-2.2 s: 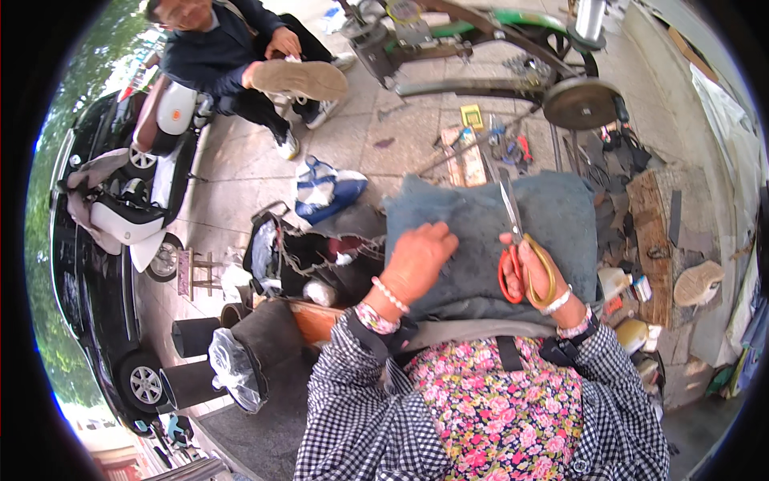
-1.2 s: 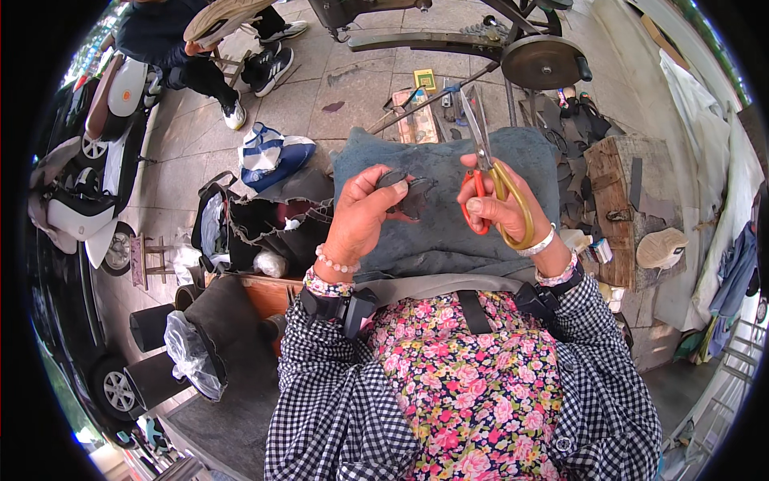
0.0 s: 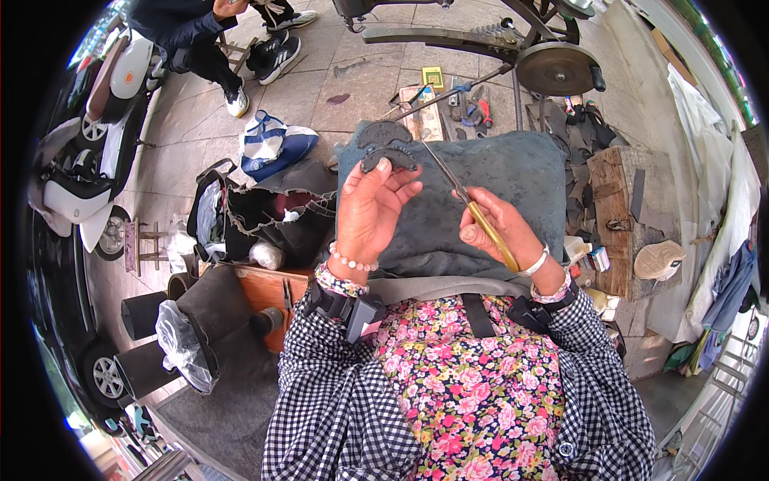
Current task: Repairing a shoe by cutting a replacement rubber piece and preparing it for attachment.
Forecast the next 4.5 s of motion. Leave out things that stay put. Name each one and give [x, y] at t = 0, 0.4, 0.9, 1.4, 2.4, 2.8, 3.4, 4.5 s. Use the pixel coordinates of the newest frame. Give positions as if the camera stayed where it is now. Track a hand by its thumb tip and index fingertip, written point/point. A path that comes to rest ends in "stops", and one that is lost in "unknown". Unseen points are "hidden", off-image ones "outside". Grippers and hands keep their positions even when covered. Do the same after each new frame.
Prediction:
scissors with red and yellow handles: [469, 202] [457, 205] [456, 209] [457, 212] [461, 211] [460, 213] [461, 219] [458, 209]
dark curved rubber heel piece: [388, 158] [392, 162] [396, 168] [390, 171] [388, 176] [393, 179] [384, 178] [411, 201]
left hand: [384, 164]/[392, 155] [390, 168]/[395, 162] [393, 175]/[395, 167] [390, 175]/[395, 170] [388, 182]/[391, 175] [394, 184]/[396, 178] [386, 181]/[385, 178] [410, 199]/[414, 193]
right hand: [456, 233]/[457, 196] [442, 243]/[460, 187] [442, 249]/[461, 194] [444, 255]/[459, 204] [450, 247]/[466, 200] [450, 248]/[463, 201] [455, 258]/[463, 209] [455, 251]/[465, 198]

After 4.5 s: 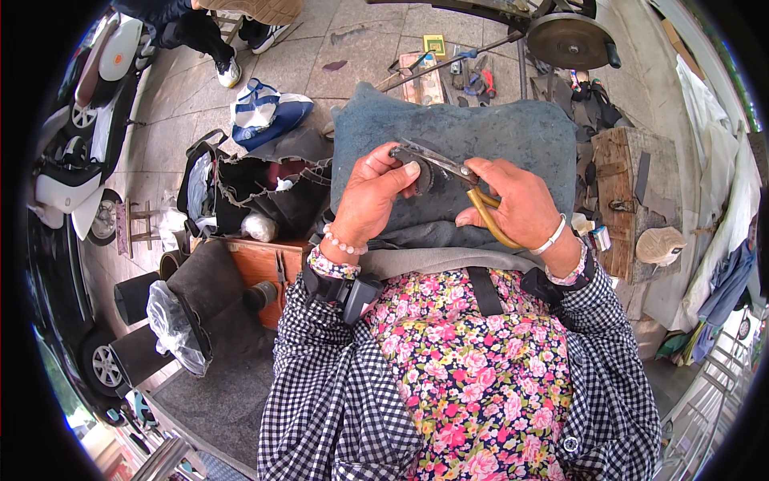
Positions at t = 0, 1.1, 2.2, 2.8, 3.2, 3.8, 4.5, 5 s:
scissors with red and yellow handles: [466, 178] [468, 186] [506, 187] [619, 217] [643, 188] [647, 174] stops
dark curved rubber heel piece: [416, 167] [424, 182] [417, 172] [344, 151] [339, 158] [384, 158] [556, 187] [563, 190]
dark curved rubber heel piece: [429, 154] [429, 154] [429, 154] [429, 154] [429, 154] [429, 154] [544, 199] [548, 203]
beige sneaker with black side stripe: [258, 8] [258, 8] [258, 8] [258, 8] [258, 8] [258, 8] [258, 8] [291, 53]
left hand: [415, 165]/[420, 159] [427, 180]/[433, 172] [417, 176]/[428, 163] [333, 137]/[339, 132] [327, 144]/[331, 136] [391, 162]/[390, 155] [476, 165]/[475, 147] [288, 56]/[270, 82]
right hand: [463, 223]/[474, 166] [461, 234]/[473, 174] [502, 223]/[481, 198] [602, 210]/[596, 212] [623, 197]/[632, 197] [630, 182]/[633, 175] [558, 202]/[560, 172] [563, 203]/[569, 178]

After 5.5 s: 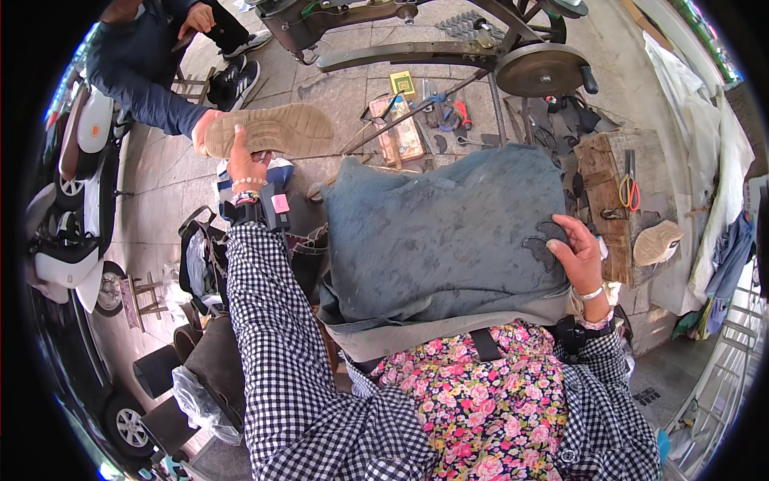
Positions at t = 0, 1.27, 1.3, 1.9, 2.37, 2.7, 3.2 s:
beige sneaker with black side stripe: [268, 131] [401, 208] [406, 208] [522, 212] [576, 258] [588, 292] [508, 208]
long flat wooden stick tool: [357, 137] [357, 137] [357, 137] [357, 137] [357, 137] [341, 164] [329, 190]
left hand: [241, 125]/[246, 133] [354, 206]/[346, 174] [363, 207]/[355, 174] [408, 203]/[401, 192] [357, 190]/[342, 185] [352, 180]/[340, 181] [327, 191]/[318, 186]
right hand: [550, 244]/[555, 218] [628, 200]/[620, 190] [622, 201]/[613, 183] [580, 215]/[556, 154] [648, 296]/[632, 253] [652, 332]/[639, 299] [557, 240]/[568, 169]

